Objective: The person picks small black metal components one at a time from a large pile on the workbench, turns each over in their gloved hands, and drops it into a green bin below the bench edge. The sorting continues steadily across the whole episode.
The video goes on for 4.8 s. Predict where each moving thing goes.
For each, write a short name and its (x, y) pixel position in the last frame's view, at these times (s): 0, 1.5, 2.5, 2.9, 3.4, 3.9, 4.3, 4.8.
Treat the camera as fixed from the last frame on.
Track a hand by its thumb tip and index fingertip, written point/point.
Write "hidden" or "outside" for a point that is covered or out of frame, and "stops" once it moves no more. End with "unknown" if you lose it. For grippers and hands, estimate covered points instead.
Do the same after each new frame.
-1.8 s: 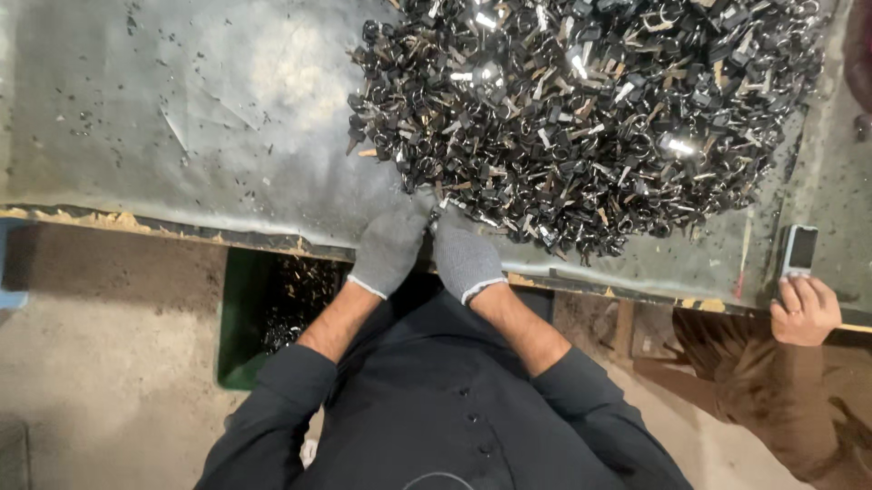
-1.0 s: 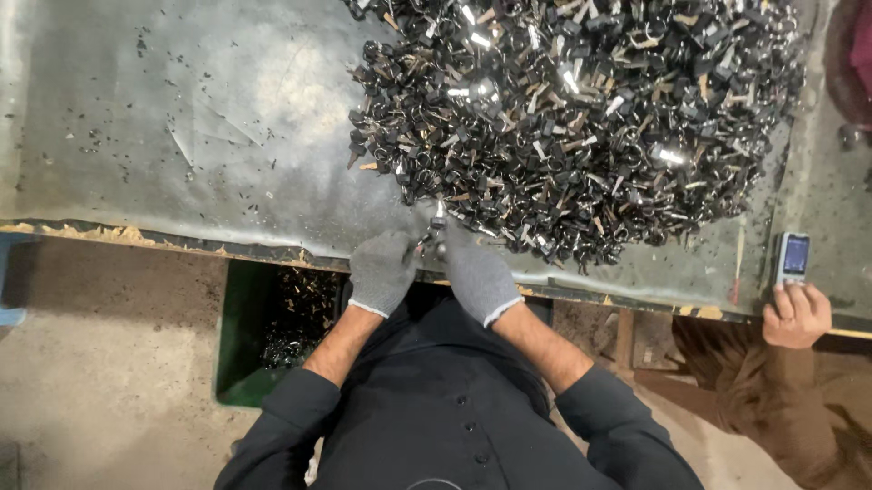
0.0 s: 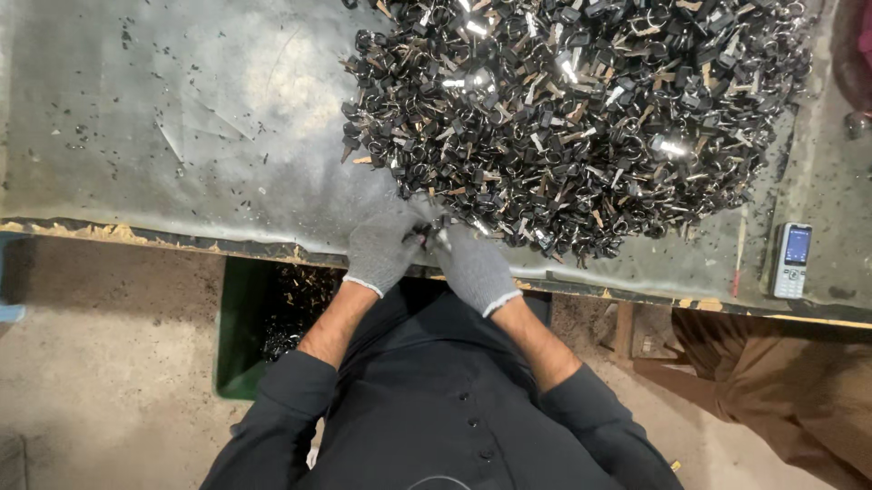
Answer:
black-headed keys with ring: (426, 233) (430, 222) (428, 229) (421, 228) (397, 243) hidden hidden hidden
left hand: (425, 231)/(428, 211) (422, 226)/(434, 213) (415, 234)/(427, 221) (414, 235)/(421, 207) (386, 246)/(387, 227) (406, 211)/(411, 191) (426, 221)/(412, 202) (413, 232)/(409, 212)
right hand: (430, 242)/(449, 232) (424, 239)/(431, 227) (435, 248)/(435, 235) (417, 253)/(421, 243) (433, 254)/(433, 198) (434, 257)/(425, 209) (412, 287)/(402, 257) (418, 253)/(434, 198)

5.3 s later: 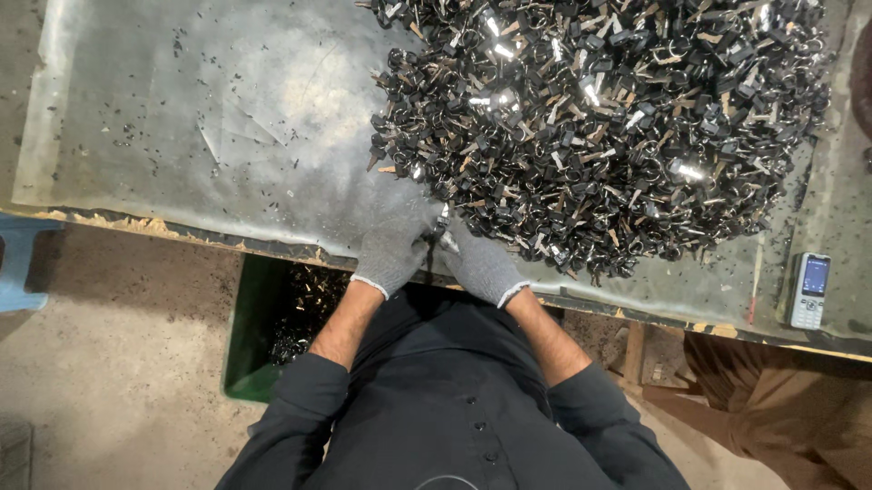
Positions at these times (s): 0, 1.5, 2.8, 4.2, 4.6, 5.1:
left hand: (431, 238)/(434, 222) (428, 244)/(430, 223) (446, 234)/(444, 222) (430, 232)/(446, 202) (431, 228)/(448, 209) (427, 235)/(427, 225)
right hand: (435, 249)/(447, 199) (420, 254)/(427, 234) (434, 278)/(439, 244) (434, 244)/(444, 218) (447, 237)/(453, 223) (443, 239)/(448, 229)

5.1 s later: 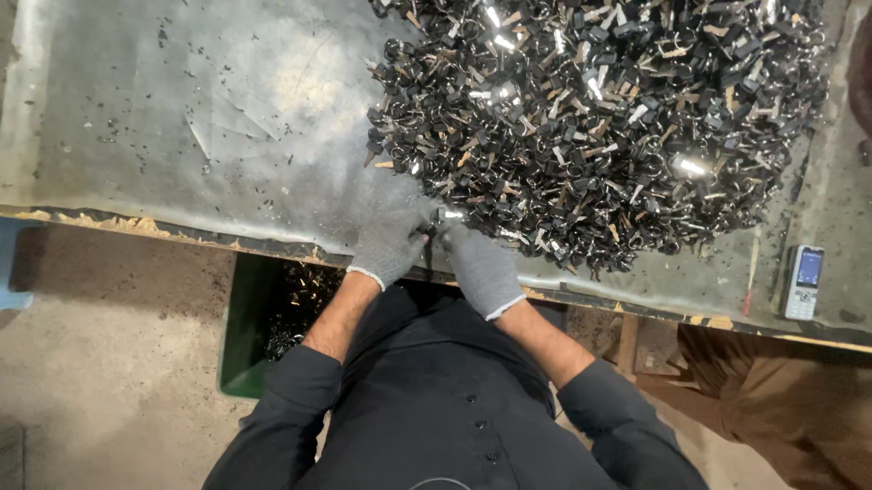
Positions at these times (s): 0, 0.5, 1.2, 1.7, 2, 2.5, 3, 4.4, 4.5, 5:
black-headed keys with ring: hidden hidden hidden hidden hidden hidden hidden (446, 239) (444, 234) (445, 221)
left hand: (428, 232)/(429, 222) (425, 227)/(452, 203) (433, 233)/(452, 205) (434, 237)/(450, 205) (434, 237)/(437, 208) (432, 240)/(431, 222) (434, 242)/(427, 241) (449, 237)/(446, 204) (450, 237)/(447, 213) (441, 233)/(450, 197)
right hand: (445, 236)/(451, 226) (442, 240)/(451, 229) (446, 239)/(450, 232) (446, 249)/(450, 234) (441, 245)/(453, 234) (442, 238)/(460, 224) (431, 250)/(435, 207) (446, 270)/(459, 251) (457, 259)/(467, 228) (439, 239)/(451, 221)

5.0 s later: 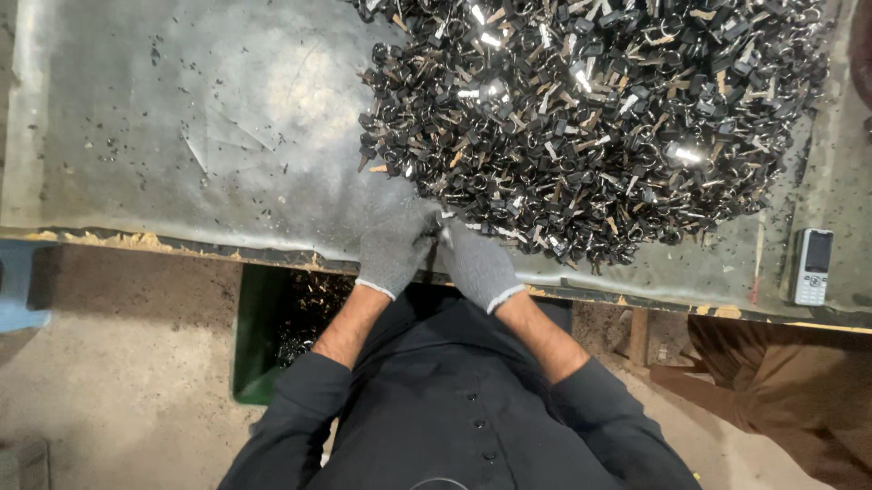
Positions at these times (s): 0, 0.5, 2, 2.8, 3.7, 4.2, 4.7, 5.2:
black-headed keys with ring: hidden hidden (424, 227) (439, 222) (441, 221) (443, 223) stops
left hand: (437, 233)/(443, 197) (430, 226)/(442, 209) (430, 227)/(422, 212) (430, 227)/(443, 200) (435, 229)/(439, 219) (428, 227)/(447, 209) (429, 239)/(427, 212) (429, 238)/(445, 217)
right hand: (435, 239)/(447, 221) (440, 243)/(449, 226) (430, 274)/(430, 249) (437, 243)/(448, 216) (445, 238)/(451, 226) (446, 243)/(447, 231) (442, 241)/(452, 229) (442, 250)/(446, 232)

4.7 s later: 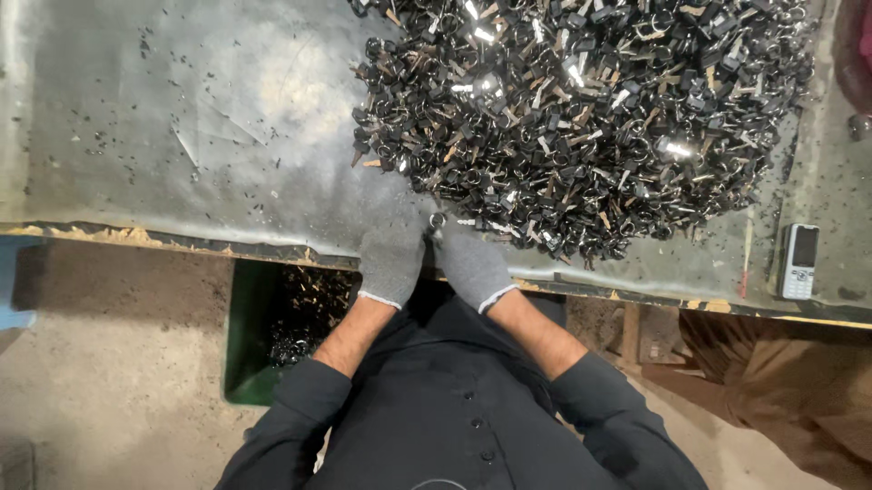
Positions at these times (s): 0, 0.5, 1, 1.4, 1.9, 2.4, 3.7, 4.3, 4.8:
black-headed keys with ring: hidden hidden hidden hidden (468, 230) (455, 240) (443, 212) (460, 216) (456, 225)
left hand: (424, 232)/(422, 204) (424, 230)/(440, 209) (432, 231)/(441, 213) (452, 233)/(451, 224) (476, 228)/(472, 210) (463, 243)/(472, 214) (440, 225)/(445, 215) (448, 232)/(466, 213) (441, 234)/(444, 224)
right hand: (438, 234)/(447, 222) (437, 242)/(441, 225) (440, 236)/(452, 218) (453, 269)/(459, 251) (451, 277)/(454, 262) (452, 249)/(458, 253) (446, 243)/(448, 203) (464, 240)/(468, 207) (463, 236)/(468, 221)

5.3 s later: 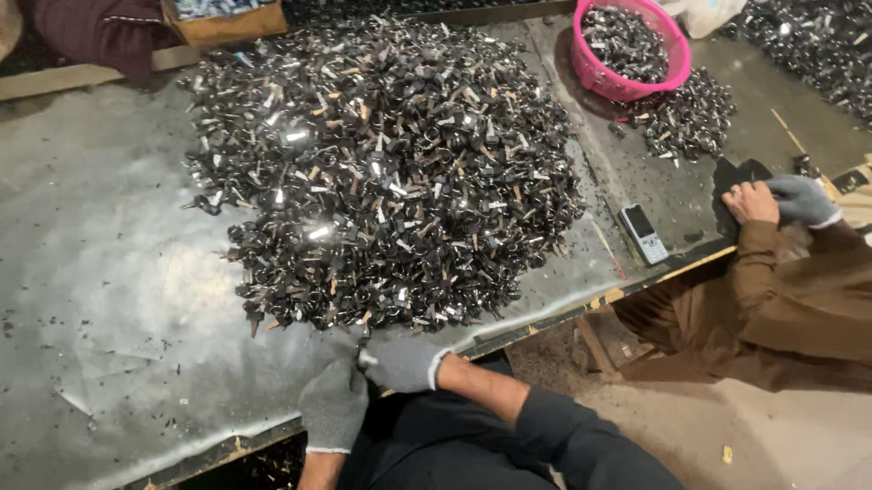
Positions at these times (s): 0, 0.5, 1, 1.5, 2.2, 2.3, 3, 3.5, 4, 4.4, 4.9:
black-headed keys with ring: hidden hidden (362, 349) (362, 350) (351, 343) (348, 341) (346, 341) (350, 345) (351, 341) (352, 341) (350, 359)
left hand: (360, 361)/(354, 365) (358, 358)/(353, 358) (364, 348)/(368, 322) (354, 349)/(352, 331) (346, 353)/(342, 334) (346, 355)/(343, 332) (348, 354)/(350, 335) (346, 357)/(346, 345) (349, 356)/(343, 340) (346, 354)/(351, 330) (347, 361)/(337, 363)
right hand: (356, 386)/(357, 376) (362, 356)/(357, 315) (372, 379)/(370, 362) (368, 365)/(382, 353) (350, 362)/(360, 341) (353, 361)/(363, 342) (363, 357)/(361, 342) (359, 352)/(361, 339) (357, 351)/(368, 344) (355, 364)/(356, 352) (368, 366)/(360, 351)

